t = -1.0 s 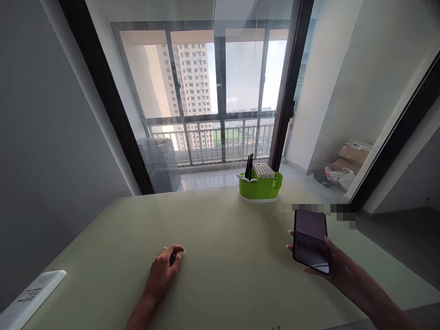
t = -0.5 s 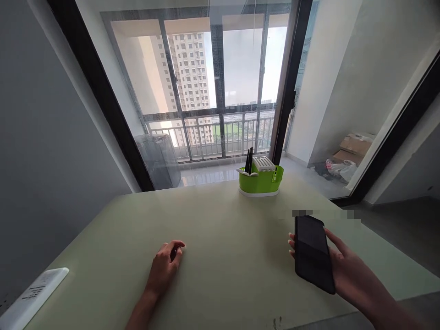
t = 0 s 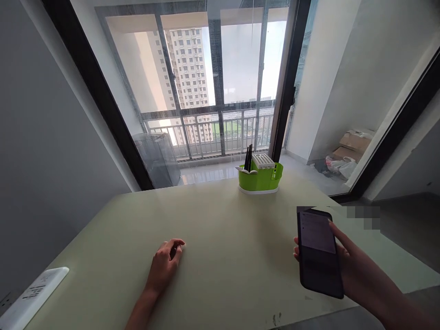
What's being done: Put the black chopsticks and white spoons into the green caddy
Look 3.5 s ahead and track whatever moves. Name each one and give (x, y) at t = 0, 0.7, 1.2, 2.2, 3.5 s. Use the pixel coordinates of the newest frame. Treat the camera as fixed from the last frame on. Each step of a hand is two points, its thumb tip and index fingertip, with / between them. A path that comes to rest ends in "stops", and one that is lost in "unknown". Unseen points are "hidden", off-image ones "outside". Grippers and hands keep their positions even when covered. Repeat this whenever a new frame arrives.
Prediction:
black smartphone: (320, 253) (320, 253) (319, 254) (317, 245) (323, 249)
right hand: (321, 226)/(298, 233) (326, 233)/(298, 232) (326, 239)/(298, 233) (326, 229)/(298, 231) (328, 229)/(302, 237)

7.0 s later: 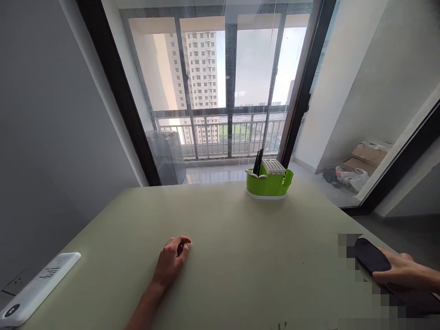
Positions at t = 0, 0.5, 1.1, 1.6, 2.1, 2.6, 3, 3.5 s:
green utensil caddy: (268, 182) (268, 182) (264, 184) (238, 191) (229, 194) stops
bunch of black chopsticks: (258, 164) (258, 164) (258, 164) (258, 164) (258, 164) (213, 177) (210, 175) (183, 170)
left hand: (187, 243)/(191, 244) (187, 245)/(191, 245) (187, 246)/(191, 247) (188, 246)/(192, 246) (198, 182)/(198, 180) (222, 165)/(218, 169) (215, 162)/(214, 167) (166, 162)/(168, 164)

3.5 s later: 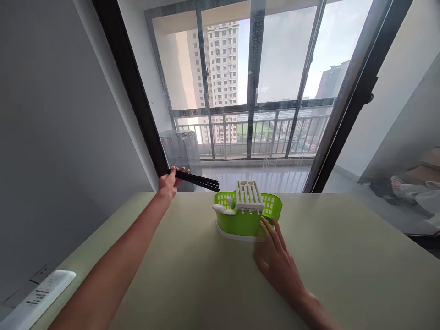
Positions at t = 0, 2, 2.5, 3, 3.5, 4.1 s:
bunch of black chopsticks: (194, 179) (135, 278) (152, 246) stops
bunch of white spoons: (223, 209) (223, 209) (223, 209) (228, 208) (235, 207) (196, 221)
left hand: (175, 167)/(177, 169) (172, 230)/(161, 223) (233, 227)/(230, 201) (239, 216)/(235, 208) (243, 218)/(234, 208) (198, 191)/(189, 202)
right hand: (264, 249)/(261, 223) (255, 266)/(250, 265) (255, 264)/(250, 264) (254, 261)/(250, 264) stops

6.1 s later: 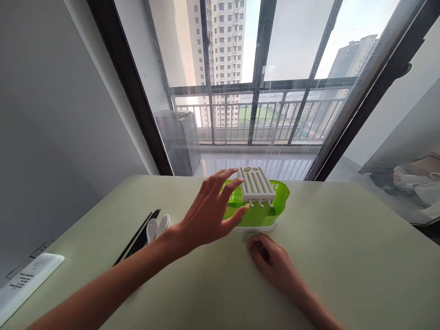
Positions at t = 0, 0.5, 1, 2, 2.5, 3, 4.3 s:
green utensil caddy: (253, 203) (231, 196) (174, 185) (171, 187) stops
left hand: (246, 210)/(247, 184) (237, 195)/(241, 183) (168, 180)/(169, 172) (240, 231)/(242, 245) (237, 225)/(239, 240) (240, 230)/(242, 244) (234, 240)/(241, 250)

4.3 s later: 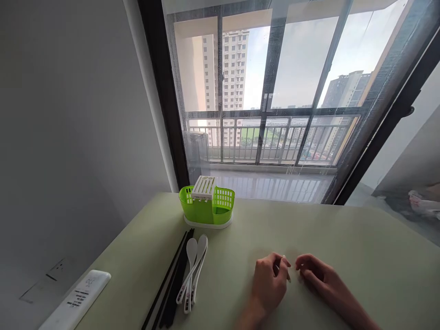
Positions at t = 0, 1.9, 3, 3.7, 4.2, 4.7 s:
bunch of black chopsticks: (172, 280) (172, 280) (168, 272) (150, 266) (231, 294) (280, 288)
right hand: (301, 271)/(297, 270) (310, 279)/(302, 277) (310, 276)/(302, 275) (311, 275)/(302, 273) (309, 273)/(301, 271) (293, 283)/(283, 256)

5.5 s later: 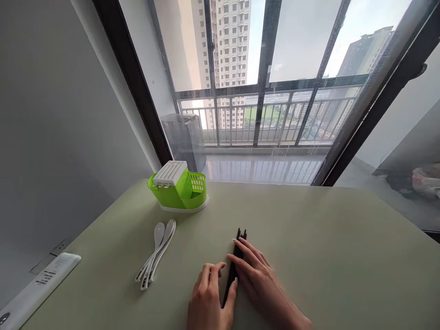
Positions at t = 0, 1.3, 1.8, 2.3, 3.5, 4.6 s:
green utensil caddy: (178, 190) (178, 190) (178, 190) (178, 190) (259, 199) (260, 201)
bunch of white spoons: (157, 253) (258, 252) (275, 262) (278, 282) (277, 296) (277, 296)
left hand: (229, 280)/(225, 266) (246, 274)/(251, 246) (270, 310)/(272, 257) (268, 273)/(272, 256) (285, 208)/(279, 184) (221, 230)/(224, 232)
right hand: (240, 269)/(227, 258) (269, 241)/(263, 224) (271, 238)/(264, 229) (266, 240)/(261, 234) (262, 246)/(253, 242) (262, 250)/(253, 243)

